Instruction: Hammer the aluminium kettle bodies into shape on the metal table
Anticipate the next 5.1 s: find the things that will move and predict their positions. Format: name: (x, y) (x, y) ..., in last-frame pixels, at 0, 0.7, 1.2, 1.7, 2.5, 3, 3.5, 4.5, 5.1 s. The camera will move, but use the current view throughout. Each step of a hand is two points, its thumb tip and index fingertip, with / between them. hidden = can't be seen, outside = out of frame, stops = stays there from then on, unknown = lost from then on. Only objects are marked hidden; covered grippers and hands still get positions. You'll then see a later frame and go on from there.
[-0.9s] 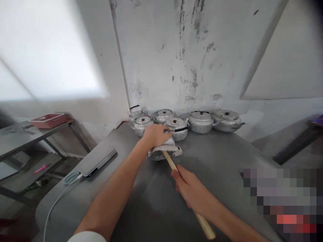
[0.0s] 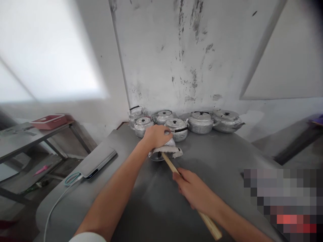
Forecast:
wooden-handled hammer: (188, 190) (187, 190) (187, 191) (187, 191) (188, 191) (188, 191) (186, 191) (181, 189) (184, 184)
right hand: (175, 172)/(177, 183) (173, 173)/(174, 184) (174, 172)/(174, 183) (175, 171)/(173, 181) (174, 170)/(171, 179) (174, 171)/(171, 181) (174, 171)/(171, 181) (170, 178)/(163, 169) (165, 178)/(175, 181)

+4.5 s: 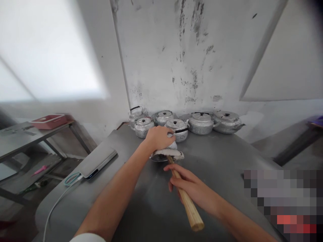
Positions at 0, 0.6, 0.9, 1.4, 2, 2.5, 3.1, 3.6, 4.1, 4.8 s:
wooden-handled hammer: (182, 190) (186, 185) (187, 182) (193, 183) (182, 183) (185, 188) (187, 187) stops
right hand: (171, 179)/(164, 170) (166, 179)/(176, 182) (170, 168)/(169, 167) (173, 166)/(173, 172) (166, 167)/(159, 165) (170, 169)/(162, 163) (171, 168)/(164, 161) stops

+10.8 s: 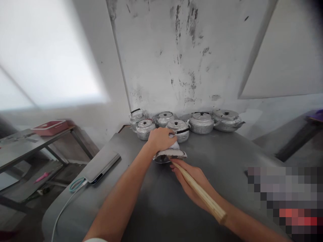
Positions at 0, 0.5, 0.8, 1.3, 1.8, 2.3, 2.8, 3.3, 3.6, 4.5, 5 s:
wooden-handled hammer: (195, 186) (196, 190) (195, 187) (196, 193) (193, 192) (194, 193) (197, 194) (192, 191) (194, 191) (193, 185) (194, 186)

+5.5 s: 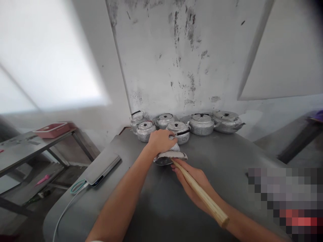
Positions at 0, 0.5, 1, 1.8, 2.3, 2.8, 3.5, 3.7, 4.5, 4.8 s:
wooden-handled hammer: (196, 188) (197, 186) (198, 186) (193, 188) (198, 187) (196, 190) (198, 189) (196, 189) (186, 196) (183, 198)
right hand: (177, 169)/(169, 159) (176, 170)/(168, 161) (176, 170)/(169, 160) (176, 171)/(169, 163) (178, 170)/(170, 161) (177, 170)/(169, 163) (177, 169)/(169, 162) (176, 172)/(169, 170) unknown

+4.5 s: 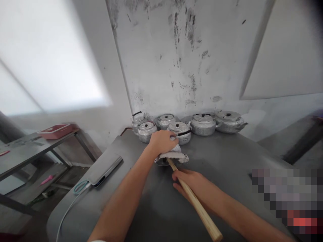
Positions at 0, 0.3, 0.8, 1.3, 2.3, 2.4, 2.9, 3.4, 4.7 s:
wooden-handled hammer: (188, 197) (185, 199) (192, 199) (194, 198) (194, 198) (194, 198) (193, 199) (196, 204) (198, 203)

